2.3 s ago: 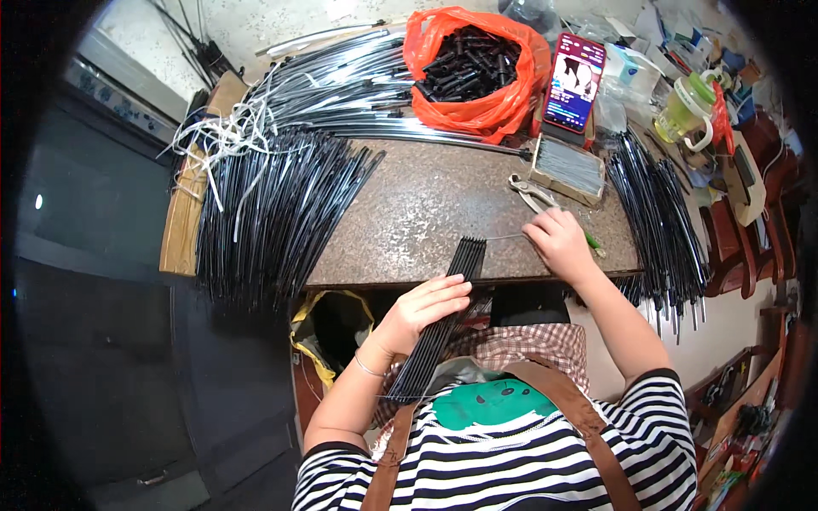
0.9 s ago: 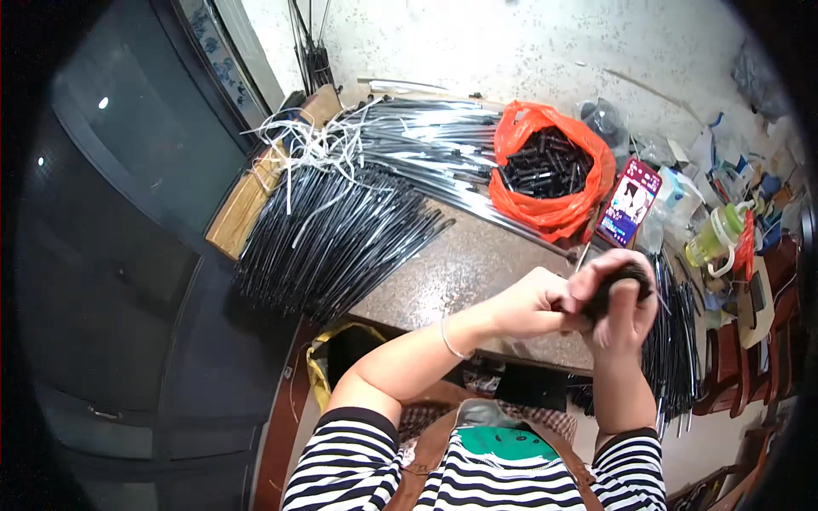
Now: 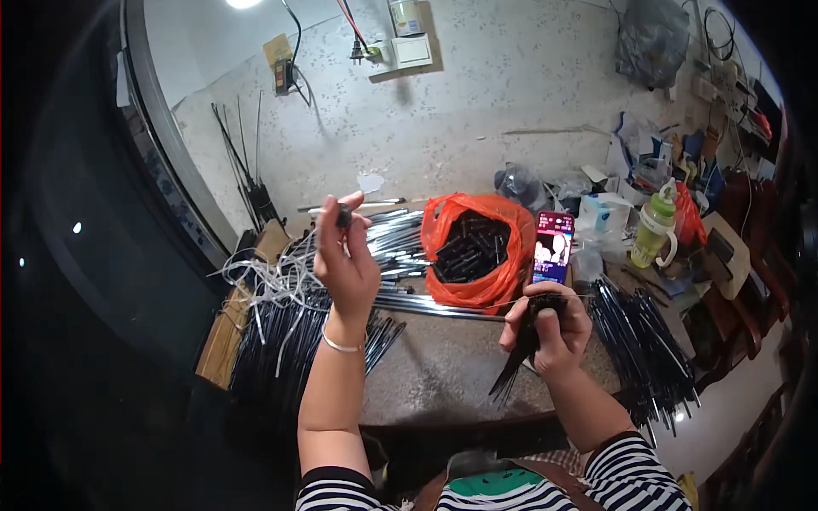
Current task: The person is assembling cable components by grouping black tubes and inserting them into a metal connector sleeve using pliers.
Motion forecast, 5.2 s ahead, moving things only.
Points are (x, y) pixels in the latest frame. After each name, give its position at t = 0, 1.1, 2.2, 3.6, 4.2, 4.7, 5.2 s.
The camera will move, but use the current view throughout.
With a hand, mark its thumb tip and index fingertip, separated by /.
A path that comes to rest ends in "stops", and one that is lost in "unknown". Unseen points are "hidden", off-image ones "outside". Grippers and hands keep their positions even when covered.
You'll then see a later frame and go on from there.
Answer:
bundle of black umbrella ribs: (527, 342) (508, 425) (491, 387) (447, 419) (397, 457) (427, 417) (391, 417)
metal umbrella shaft: (344, 217) (485, 432) (485, 375) (441, 394) (390, 446) (424, 405) (388, 405)
green-handled pliers: (553, 364) (553, 364) (553, 364) (553, 364) (553, 364) (503, 372) (479, 410)
left hand: (367, 233)/(342, 209) (486, 413)/(471, 373) (468, 362)/(495, 301) (496, 434)/(476, 396) (463, 461)/(428, 454) (478, 427)/(453, 424) (431, 419)/(411, 417)
right hand: (553, 321)/(537, 297) (524, 393)/(502, 364) (517, 351)/(516, 303) (472, 430)/(474, 419) (529, 447)/(523, 437) (533, 445)/(528, 427) (541, 456)/(542, 439)

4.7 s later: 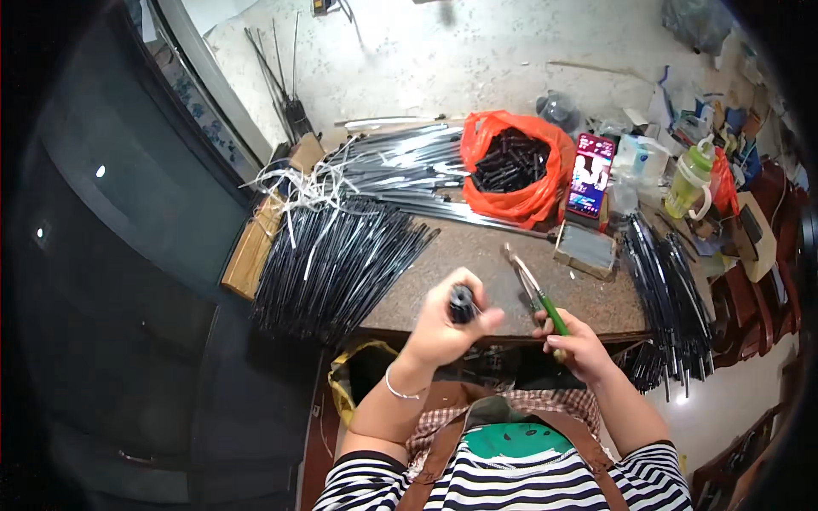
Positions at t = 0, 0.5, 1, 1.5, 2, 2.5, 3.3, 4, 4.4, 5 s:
bundle of black umbrella ribs: (461, 310) (425, 308) (405, 313) (441, 302) (444, 307) (440, 314) (429, 307) (478, 265) (548, 277) (543, 278)
metal umbrella shaft: (460, 298) (423, 295) (403, 300) (440, 289) (443, 293) (437, 299) (427, 293) (510, 263) (584, 234) (571, 224)
green-handled pliers: (534, 291) (506, 319) (488, 330) (508, 344) (506, 342) (510, 337) (540, 277) (602, 294) stops
left hand: (511, 328)/(487, 320) (465, 314)/(445, 308) (455, 327)/(431, 306) (493, 321)/(477, 286) (512, 337)/(484, 296) (508, 324)/(480, 282) (489, 305)/(471, 272) (353, 283)/(366, 274) (551, 317)/(539, 226) (566, 266)/(563, 209)
right hand: (558, 366)/(556, 345) (571, 366)/(573, 347) (543, 362)/(537, 334) (556, 408)/(546, 400) (535, 395)/(518, 373) (524, 378)/(522, 365) (564, 332)/(565, 326) (541, 341)/(555, 302) (555, 298)/(557, 272) (564, 267)/(569, 246)

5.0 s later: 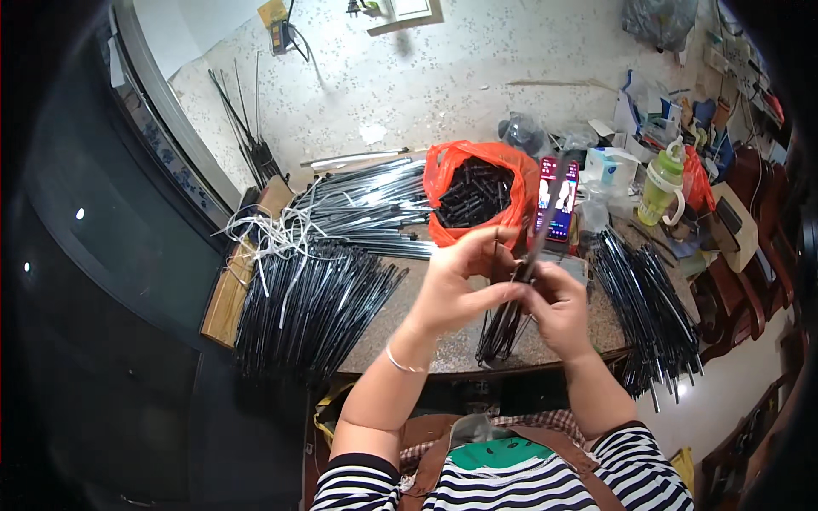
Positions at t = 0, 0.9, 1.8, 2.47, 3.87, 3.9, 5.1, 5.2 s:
bundle of black umbrella ribs: (505, 319) (512, 319) (485, 314) (481, 326) (466, 334) (468, 334) (469, 338) (472, 339)
metal umbrella shaft: (529, 262) (541, 258) (474, 235) (471, 243) (434, 249) (436, 247) (439, 251) (442, 252)
black plastic connector sleeve: hidden (441, 166) (458, 118) (474, 248) (449, 285) (450, 284) (454, 287) (457, 289)
left hand: (527, 305)/(520, 247) (476, 183)/(462, 167) (496, 149)/(465, 102) (493, 294)/(466, 248) (456, 323)/(440, 300) (457, 322)/(439, 300) (462, 323)/(442, 313) (467, 324)/(449, 315)
right hand: (526, 304)/(530, 282) (531, 311)/(535, 300) (487, 297)/(491, 282) (488, 312)/(499, 290) (477, 330)/(475, 313) (476, 333)/(475, 317) (483, 321)/(478, 303) (485, 330)/(479, 306)

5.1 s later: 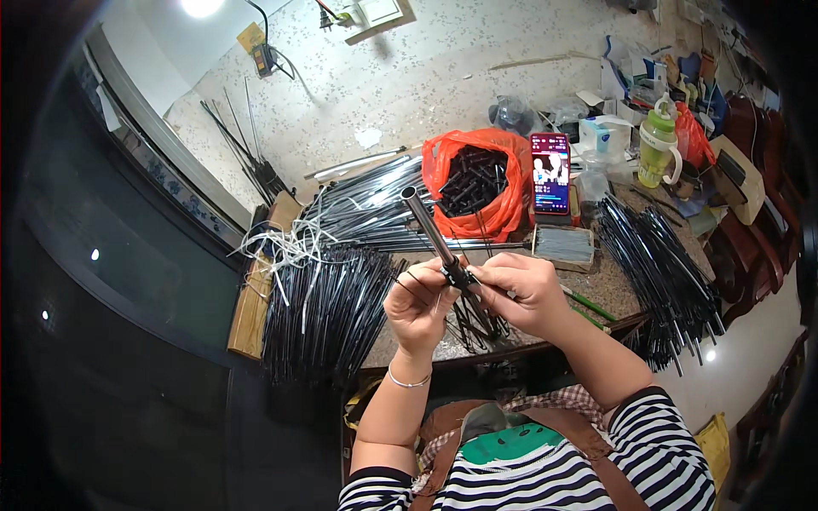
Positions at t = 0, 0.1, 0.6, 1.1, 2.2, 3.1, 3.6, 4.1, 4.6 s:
bundle of black umbrella ribs: (477, 319) (479, 320) (508, 313) (496, 321) (494, 327) (483, 324) (481, 327) (487, 324) (481, 329)
metal umbrella shaft: (437, 240) (440, 241) (559, 248) (511, 248) (457, 253) (437, 267) (450, 260) (460, 253) (440, 274)
black plastic connector sleeve: (456, 272) (459, 274) (540, 274) (504, 279) (472, 281) (457, 292) (461, 282) (468, 288) (458, 302)
left hand: (468, 306)/(448, 298) (472, 306)/(453, 299) (418, 341)/(411, 336) (496, 309)/(494, 292) (475, 310)/(479, 281) (479, 325)/(468, 289) (479, 306)/(477, 268) (495, 313)/(481, 278) (500, 319)/(479, 295)
right hand: (488, 302)/(481, 284) (491, 310)/(482, 287) (541, 308)/(536, 276) (518, 315)/(527, 290) (502, 297)/(504, 282) (488, 312)/(489, 298) (494, 312)/(492, 305) (499, 310)/(497, 294) (491, 303)/(491, 297)

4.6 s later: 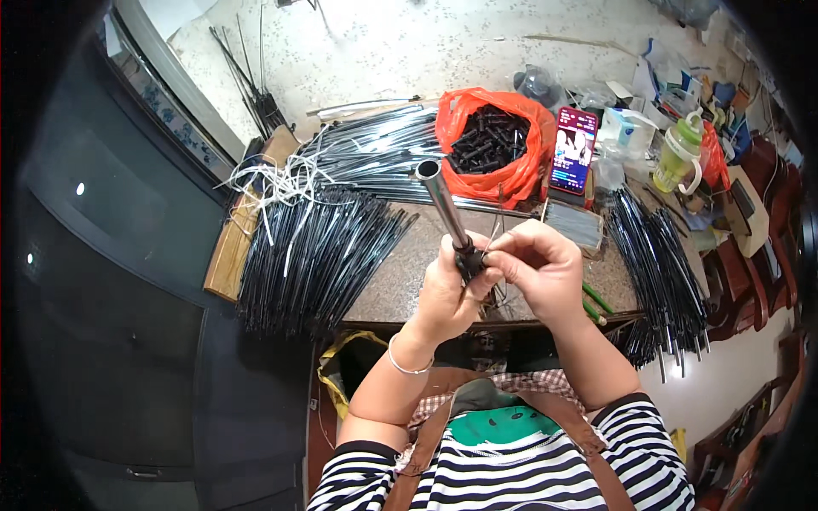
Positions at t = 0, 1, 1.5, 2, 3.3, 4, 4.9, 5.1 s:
bundle of black umbrella ribs: (489, 294) (445, 291) (435, 306) (425, 325) (447, 342) (452, 348) (466, 343) (464, 324)
metal umbrella shaft: (454, 226) (329, 271) (386, 242) (374, 246) (427, 242) (402, 247) (404, 233) (397, 262)
green-handled pliers: (589, 299) (558, 266) (526, 271) (489, 315) (506, 293) (497, 329) (547, 265) (538, 260)
black plastic connector sleeve: (468, 261) (376, 280) (409, 268) (402, 283) (422, 276) (426, 287) (425, 272) (429, 281)
left hand: (509, 287)/(490, 256) (436, 288)/(436, 232) (465, 289)/(454, 232) (451, 357)/(454, 246) (490, 342)/(474, 263) (508, 304)/(486, 287) (452, 295)/(513, 282) (457, 312)/(488, 285)
right hand: (506, 267)/(506, 261) (567, 306)/(570, 274) (554, 350)/(549, 339) (558, 367)/(546, 352) (557, 314)/(560, 278) (512, 391)/(507, 390) (562, 301)/(581, 291) (549, 303)/(568, 289)

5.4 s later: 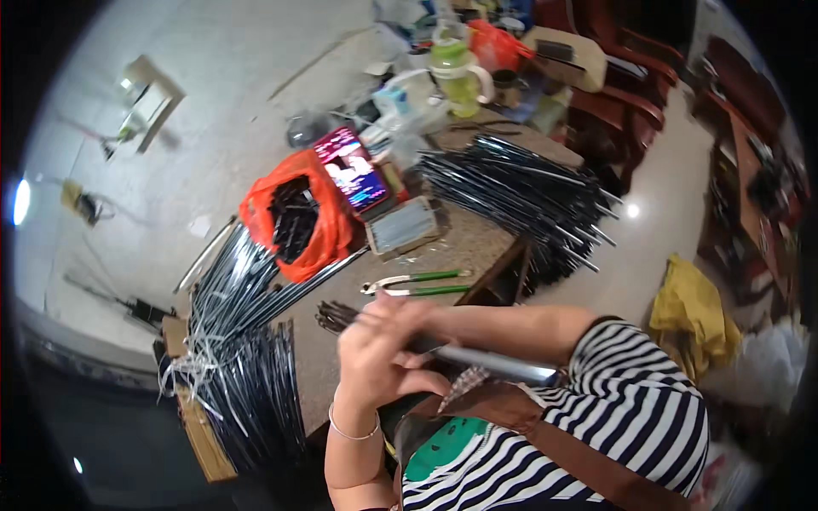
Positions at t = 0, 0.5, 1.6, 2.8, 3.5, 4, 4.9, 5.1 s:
bundle of black umbrella ribs: (351, 322) (529, 72) hidden hidden hidden hidden hidden hidden
metal umbrella shaft: (467, 356) (520, 62) hidden hidden hidden hidden hidden hidden
bundle of black umbrella ribs: hidden hidden (319, 361) (399, 319) (375, 343) (378, 326) (326, 349) (294, 360)
few loose black ribs: hidden hidden (295, 392) (269, 400) (269, 400) (302, 368) (297, 354) (276, 366)
left hand: (459, 394)/(425, 321) (375, 389)/(377, 377) (355, 372)/(322, 372) (399, 348)/(390, 331) (441, 387)/(460, 400) (327, 380)/(325, 373) (307, 357)/(329, 330) (250, 348)/(255, 330)
right hand: (384, 311)/(390, 329) (528, 108)/(544, 82) (496, 197)/(494, 166) (375, 375)/(343, 329) (397, 333)/(397, 320) (453, 376)/(465, 383) (437, 394)/(420, 393) (442, 398)/(433, 401)

